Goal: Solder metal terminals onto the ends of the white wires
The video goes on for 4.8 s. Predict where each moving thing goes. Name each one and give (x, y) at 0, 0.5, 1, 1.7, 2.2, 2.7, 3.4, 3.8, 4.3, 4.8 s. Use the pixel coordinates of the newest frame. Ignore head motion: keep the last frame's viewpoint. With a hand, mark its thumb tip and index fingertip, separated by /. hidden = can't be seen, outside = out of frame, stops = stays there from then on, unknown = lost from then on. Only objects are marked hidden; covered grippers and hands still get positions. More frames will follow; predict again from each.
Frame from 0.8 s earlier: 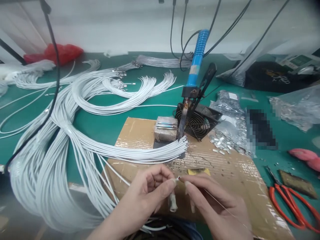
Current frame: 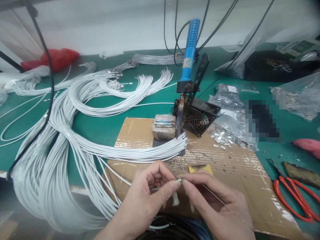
single white cable: (155, 189) (158, 189) (159, 194) (153, 188) (153, 191) (151, 198) (150, 199) (150, 201) (150, 200) (154, 195)
red-handled scissors: (290, 190) (290, 190) (290, 190) (290, 190) (246, 203) (210, 214) (206, 213) (206, 215) (205, 215) (222, 206)
thin solder wire: (222, 203) (220, 194) (233, 204) hidden hidden (234, 228) (227, 224) stops
left hand: (183, 179)/(172, 187) (188, 186)/(174, 193) (186, 188)/(175, 198) (180, 167)/(175, 178) (181, 173)/(181, 187) (181, 183)/(178, 198) (182, 185)/(178, 199) (182, 189)/(178, 201) (184, 188)/(179, 201) (178, 183)/(178, 194)
right hand: (182, 181)/(180, 184) (183, 186)/(185, 198) (186, 189)/(187, 202) (203, 179)/(196, 172) unknown

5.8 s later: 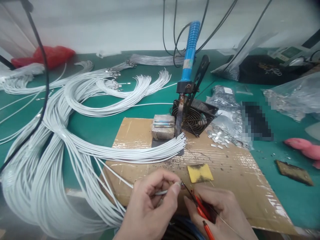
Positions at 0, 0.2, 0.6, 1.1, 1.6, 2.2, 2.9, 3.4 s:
single white cable: (159, 193) (160, 193) (158, 186) (162, 183) (164, 184) (164, 178) (165, 179) (168, 182)
red-handled scissors: (201, 209) (202, 209) (234, 196) (288, 175) stops
thin solder wire: (227, 225) (231, 228) (229, 213) (226, 195) (223, 195) (219, 195) (209, 198) hidden
left hand: (181, 184)/(181, 191) (181, 182)/(182, 190) (180, 173)/(183, 177) (185, 177)/(181, 180) (187, 173)/(180, 181) (187, 169)/(179, 175) (189, 165)/(179, 173) (190, 176)/(183, 181)

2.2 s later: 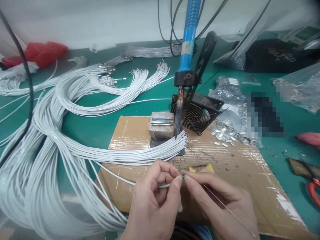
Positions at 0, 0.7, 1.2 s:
thin solder wire: (226, 207) (214, 211) hidden
left hand: (188, 175)/(179, 181) (190, 171)/(179, 180) (192, 183)/(183, 188)
right hand: (184, 179)/(181, 179) (183, 180)/(181, 184) (190, 177)/(193, 198)

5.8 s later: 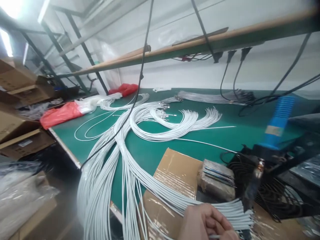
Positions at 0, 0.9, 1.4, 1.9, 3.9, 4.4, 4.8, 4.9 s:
single white cable: hidden (212, 234) outside outside (221, 220) (220, 216) (220, 214) (220, 213)
small metal terminal: hidden hidden outside outside (254, 225) (252, 223) (249, 218) (248, 219)

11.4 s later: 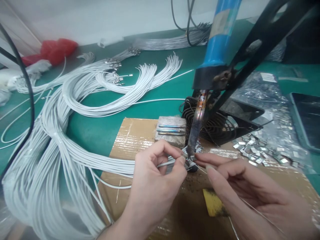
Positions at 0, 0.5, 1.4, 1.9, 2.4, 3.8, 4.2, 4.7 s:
right hand: (207, 168)/(214, 188) (207, 167)/(213, 187) (206, 168)/(212, 186) (207, 169)/(213, 188) (207, 167)/(212, 187) (207, 167)/(214, 187) (202, 170)/(209, 186) (203, 170)/(207, 186)

